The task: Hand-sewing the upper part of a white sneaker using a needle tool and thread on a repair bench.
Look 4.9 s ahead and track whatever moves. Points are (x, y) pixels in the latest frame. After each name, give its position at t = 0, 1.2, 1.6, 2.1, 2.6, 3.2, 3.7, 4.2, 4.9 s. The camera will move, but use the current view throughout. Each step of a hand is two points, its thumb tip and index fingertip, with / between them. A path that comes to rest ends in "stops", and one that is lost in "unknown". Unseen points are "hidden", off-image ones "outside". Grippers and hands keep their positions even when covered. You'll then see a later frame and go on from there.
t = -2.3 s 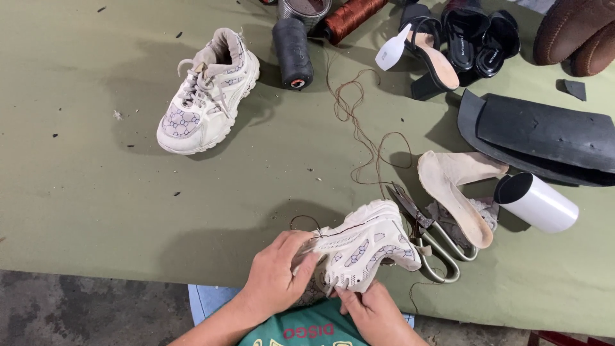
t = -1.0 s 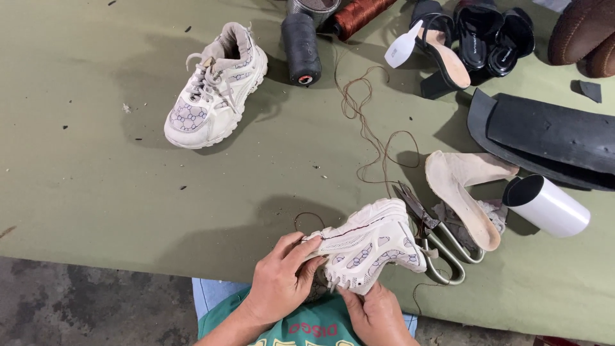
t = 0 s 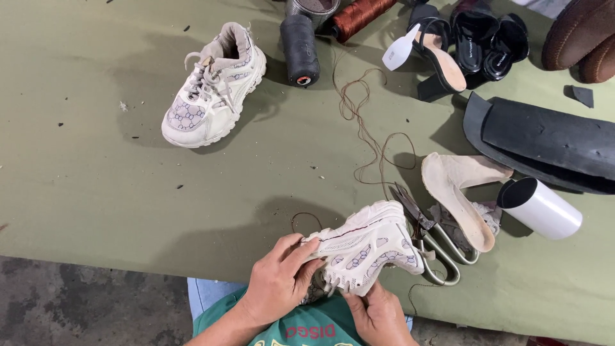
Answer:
white patterned sneaker: (359, 249) (365, 266) (356, 249) (338, 228) (332, 243) (355, 275) (361, 285) (321, 255) (307, 238)
wooden-handled sewing awl: hidden hidden hidden hidden (371, 266) hidden hidden (389, 331) (383, 311)
left hand: (317, 260)/(314, 241) (317, 266)/(321, 250) (305, 256)/(310, 238) (316, 276)/(310, 219) (335, 199)/(329, 173) (360, 269)/(387, 211) (357, 290)/(385, 217) (305, 249)/(338, 230) (314, 193)/(300, 165)
right hand: (348, 294)/(356, 270) (369, 307)/(373, 313) (352, 291)/(361, 286) (335, 278)/(338, 258) (355, 269)/(367, 264) (375, 312)/(382, 308) (371, 337)/(359, 305) (381, 345)/(374, 309) (390, 325)/(375, 294)

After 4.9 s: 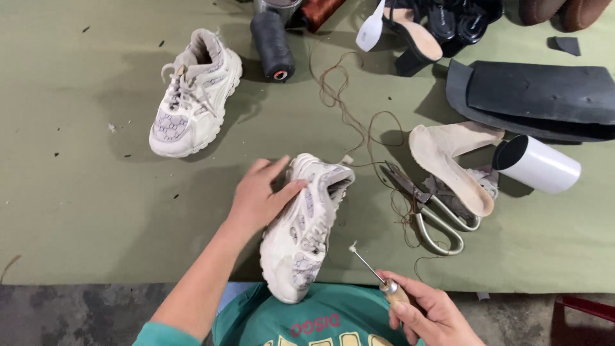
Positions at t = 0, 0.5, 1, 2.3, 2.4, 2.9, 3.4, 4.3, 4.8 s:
white patterned sneaker: (303, 226) (271, 206) (271, 206) (287, 200) (288, 199) (288, 209) (286, 222) (293, 232) (293, 238)
wooden-handled sewing awl: (388, 286) (376, 265) (374, 262) (321, 221) (327, 218) (298, 259) (299, 196) (299, 302) (294, 326)
small white tuft of padding: (353, 247) (339, 223) (340, 222) (165, 226) stops
left hand: (302, 181)/(288, 157) (329, 222)/(334, 214) (339, 227)/(344, 225) (282, 244)/(277, 228) (283, 244)/(279, 226) (257, 233)/(262, 229) (284, 201)/(274, 176) (262, 255)/(264, 242) (258, 255)/(253, 235)
right hand: (395, 299)/(378, 272) (373, 277)/(377, 247) (370, 275)/(378, 245) (326, 222)/(315, 208) (329, 217)/(318, 207) (303, 262)/(290, 243) (296, 212)/(294, 191) (302, 301)/(312, 292) (305, 316)/(294, 301)

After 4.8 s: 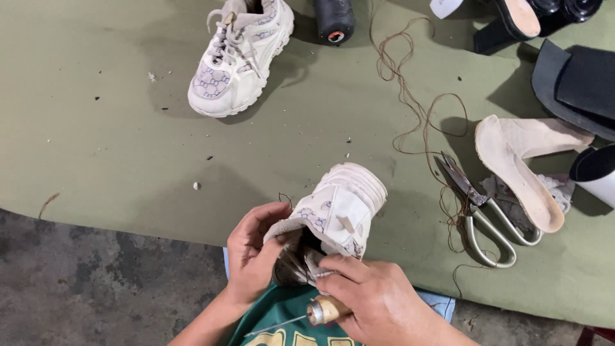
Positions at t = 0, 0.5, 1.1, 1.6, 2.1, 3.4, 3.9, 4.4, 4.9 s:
white patterned sneaker: (327, 219) (322, 216) (368, 211) (398, 218) (404, 224) (349, 227) (371, 208) (353, 177) (338, 161)
wooden-handled sewing awl: (317, 311) (309, 309) (427, 221) (466, 205) (477, 212) (399, 264) (385, 209) (389, 221) (405, 224)
left hand: (288, 232)/(286, 209) (284, 227)/(295, 203) (358, 290)/(349, 228) (355, 226)/(362, 206) (350, 224)/(355, 223) (347, 217)/(347, 195) (361, 207)/(360, 191) (359, 201)/(356, 181) (338, 201)/(323, 168)
right hand: (330, 303)/(321, 286) (335, 305)/(313, 279) (395, 215)/(398, 220) (440, 203)/(447, 203) (446, 204)/(453, 208) (372, 252)/(379, 251) (369, 218)/(387, 187) (381, 232)/(386, 206) (403, 240)/(407, 213)

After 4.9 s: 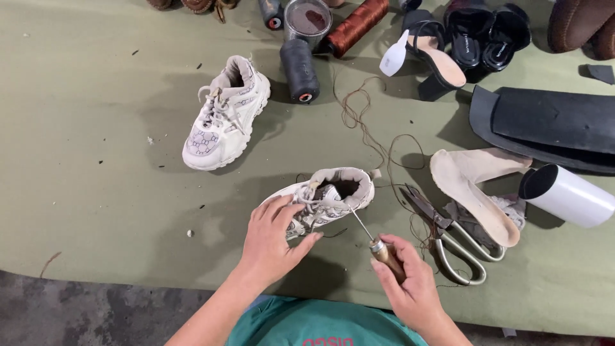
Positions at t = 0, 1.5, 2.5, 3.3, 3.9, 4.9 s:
white patterned sneaker: (315, 200) (322, 209) (329, 213) (333, 220) (338, 216) (315, 239)
wooden-handled sewing awl: (379, 250) (386, 214) (362, 231) (377, 218) (392, 212) (349, 258)
left hand: (317, 234)/(302, 206) (319, 219)/(314, 232) (317, 218)/(321, 215) (326, 211)/(321, 213) (321, 212)/(328, 220) (310, 235)/(308, 230)
right hand: (378, 265)/(380, 240) (387, 223)/(379, 211) (365, 246)/(364, 231) (377, 221)/(386, 222) (398, 207)/(396, 194) (357, 275)/(352, 255)

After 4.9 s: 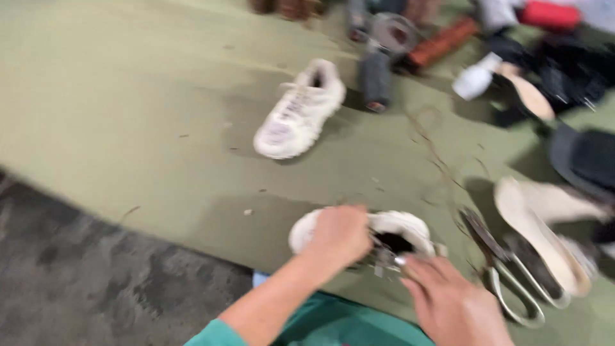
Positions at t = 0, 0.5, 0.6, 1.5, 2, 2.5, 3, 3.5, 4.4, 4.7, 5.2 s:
white patterned sneaker: (365, 238) (371, 238) (371, 237) (395, 254) (394, 247) (389, 258) (402, 264) (407, 257) (405, 251) (408, 258) (399, 248)
wooden-handled sewing awl: (401, 261) (391, 266) (389, 266) (411, 272) (403, 263) (418, 277) (431, 290) (436, 309) (442, 297) (442, 304) (435, 292)
left hand: (361, 233)/(359, 229) (340, 222)/(348, 220) (340, 220)/(348, 220) (373, 248)/(366, 247) (371, 243)/(364, 239) (356, 111)/(342, 125) (400, 257)/(385, 224) (386, 270)/(374, 240) (380, 261)/(372, 232) (383, 271)/(377, 237) (376, 250)/(377, 230)
right hand: (407, 280)/(404, 260) (396, 291)/(403, 262) (395, 292)/(399, 264) (418, 295)/(420, 271) (412, 283)/(419, 276) (413, 276)/(419, 272) (440, 303)/(436, 288) (424, 306)/(423, 298) (443, 308)/(438, 283) (429, 305)/(428, 294) (415, 288)/(416, 285)

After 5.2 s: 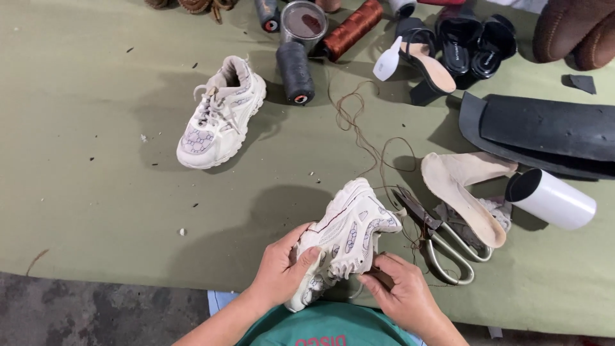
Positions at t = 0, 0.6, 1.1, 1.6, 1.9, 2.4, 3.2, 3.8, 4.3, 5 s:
white patterned sneaker: (341, 240) (357, 238) (356, 237) (348, 237) (336, 249) (335, 245) (346, 228) (337, 218) stops
wooden-handled sewing awl: (380, 276) (391, 287) (389, 280) (376, 275) (368, 277) (369, 258) (372, 247) (362, 236) (365, 235) (370, 239)
left hand: (317, 248)/(319, 226) (315, 263)/(314, 234) (318, 258)/(316, 232) (314, 258)/(312, 234) (312, 269)/(300, 228) (307, 284)/(321, 220) (331, 252)/(335, 242) (324, 243)/(329, 228) (325, 242)/(333, 225) (306, 246)/(309, 188)
right hand: (361, 276)/(362, 272) (371, 287)/(368, 274) (373, 281)/(371, 272) (369, 280)/(371, 278) (363, 285)/(360, 273) (363, 264)/(366, 265) (364, 252)/(358, 244) (353, 241)/(346, 229) (354, 240)/(357, 241) (363, 244)/(362, 238)

